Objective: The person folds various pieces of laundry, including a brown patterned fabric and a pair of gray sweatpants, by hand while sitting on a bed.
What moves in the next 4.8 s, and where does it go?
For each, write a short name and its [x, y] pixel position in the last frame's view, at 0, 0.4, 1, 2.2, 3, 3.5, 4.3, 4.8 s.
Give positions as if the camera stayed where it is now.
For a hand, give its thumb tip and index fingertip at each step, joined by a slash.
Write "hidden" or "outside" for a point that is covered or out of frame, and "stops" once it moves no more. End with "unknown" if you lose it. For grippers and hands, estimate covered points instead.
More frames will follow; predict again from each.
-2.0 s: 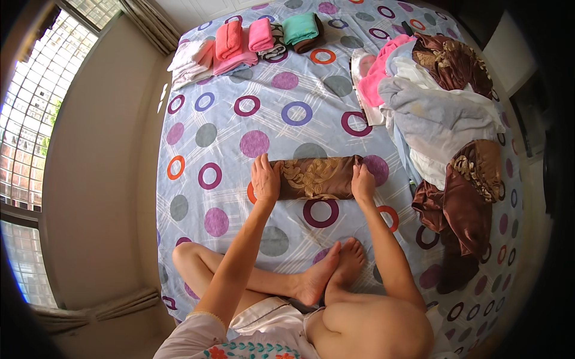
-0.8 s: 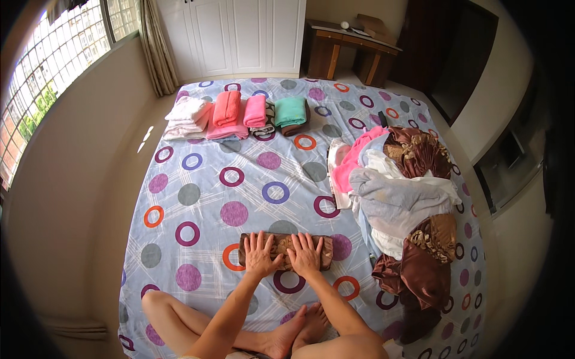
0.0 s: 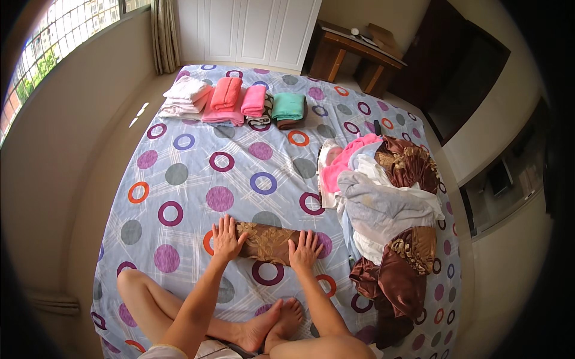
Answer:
left hand: [247, 233]/[230, 218] [277, 244]/[271, 225] [274, 251]/[274, 231] [254, 238]/[236, 222] [252, 237]/[236, 221] [270, 248]/[264, 230] [259, 241]/[248, 223] [258, 240]/[244, 222]
right hand: [290, 242]/[303, 231] [291, 242]/[308, 232] [262, 242]/[269, 227] [282, 243]/[292, 230] [257, 243]/[260, 227] [258, 248]/[260, 230] [275, 245]/[281, 229] [281, 245]/[289, 230]

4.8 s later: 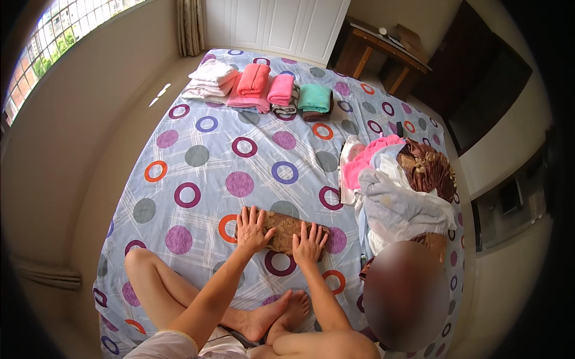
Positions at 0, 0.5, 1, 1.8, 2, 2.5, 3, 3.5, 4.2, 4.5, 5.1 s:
left hand: [274, 229]/[261, 210] [272, 226]/[255, 208] [268, 225]/[255, 208] [256, 224]/[252, 208] [287, 237]/[284, 220] [283, 250]/[282, 223] unknown
right hand: [295, 236]/[305, 222] [310, 244]/[320, 233] [271, 232]/[278, 215] [290, 238]/[300, 223] [291, 238]/[300, 223] [292, 238]/[301, 223] [295, 241]/[303, 226] [300, 245]/[310, 230] [270, 245]/[277, 225] unknown

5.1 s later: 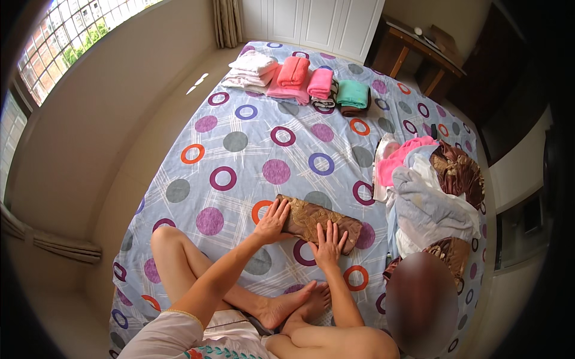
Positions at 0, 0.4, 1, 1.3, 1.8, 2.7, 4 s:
left hand: [290, 237]/[288, 203] [280, 229]/[280, 204] [311, 239]/[309, 210] [318, 238]/[321, 217] [308, 232]/[308, 212] [296, 214]/[289, 198] [301, 218]/[294, 200]
right hand: [310, 243]/[321, 224] [317, 245]/[327, 227] [331, 242]/[346, 226] [304, 226]/[314, 210] [306, 227]/[314, 212] [327, 228]/[339, 216] [321, 227]/[331, 214]

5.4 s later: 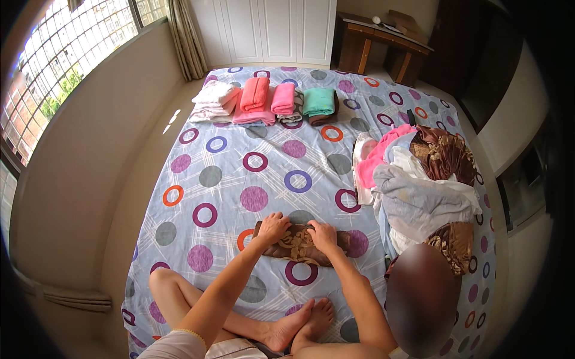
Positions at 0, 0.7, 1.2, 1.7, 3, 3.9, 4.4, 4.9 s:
left hand: [289, 225]/[286, 223] [296, 264]/[300, 236] [295, 261]/[292, 231] [296, 252]/[289, 227] [293, 243]/[290, 226] [281, 237]/[265, 220] [294, 251]/[291, 231] [293, 253]/[287, 231]
right hand: [308, 229]/[311, 226] [311, 226]/[314, 228] [288, 244]/[295, 227] [301, 234]/[304, 223] [303, 244]/[307, 229] [330, 250]/[341, 236] [297, 250]/[301, 235] [307, 247]/[314, 231]

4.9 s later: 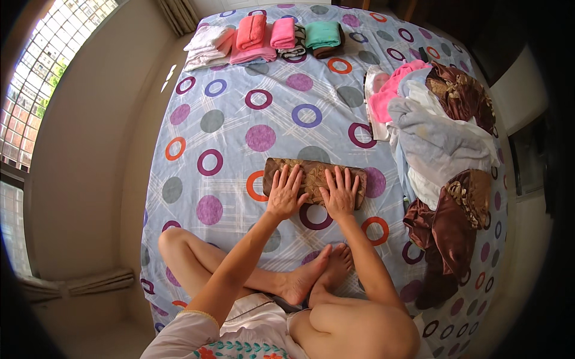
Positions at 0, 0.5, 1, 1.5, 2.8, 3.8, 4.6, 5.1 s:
brown patterned fabric: [314, 183] [316, 182] [327, 172] [317, 161] [321, 154] [319, 32] [319, 25] [319, 25]
left hand: [308, 195]/[300, 171] [297, 192]/[300, 168] [298, 187]/[306, 166] [311, 205]/[298, 176] [265, 166]/[275, 163] [244, 168]/[258, 164] [254, 166]/[261, 169] [233, 169]/[238, 161]
right hand: [323, 188]/[329, 170] [328, 200]/[328, 194] [328, 204]/[333, 196] [299, 196]/[313, 178] [355, 183]/[353, 159] [340, 42]/[343, 39] [377, 82]/[375, 83] [366, 215]/[365, 214]

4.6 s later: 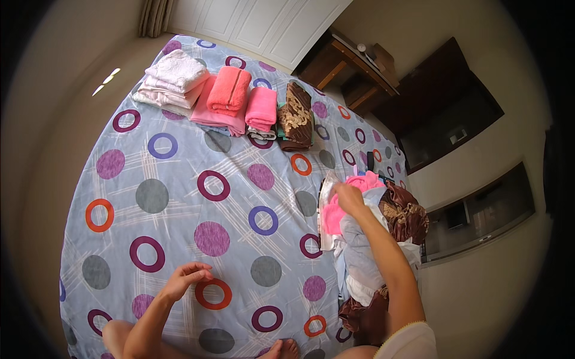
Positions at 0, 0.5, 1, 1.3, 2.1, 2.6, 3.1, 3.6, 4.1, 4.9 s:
gray sweatpants: [368, 247] [368, 247] [368, 247] [368, 247] [365, 244] [346, 294] [342, 293] [439, 285] [271, 305] [253, 331]
left hand: [200, 269]/[206, 271] [168, 260]/[175, 252] [155, 268]/[148, 251] [154, 271]/[148, 254] [148, 290]/[141, 271] [158, 290]/[152, 271] [158, 292]/[153, 274] [262, 318]/[256, 298] [249, 310]/[250, 296] [213, 346]/[221, 333]
right hand: [335, 195]/[332, 194] [307, 313]/[304, 311] [322, 333]/[329, 327] [348, 322]/[356, 315] [367, 265]/[368, 256] [356, 315]/[357, 313] [369, 293]/[374, 289] [465, 286]/[475, 283] [313, 318]/[318, 305] [306, 313]/[309, 307]

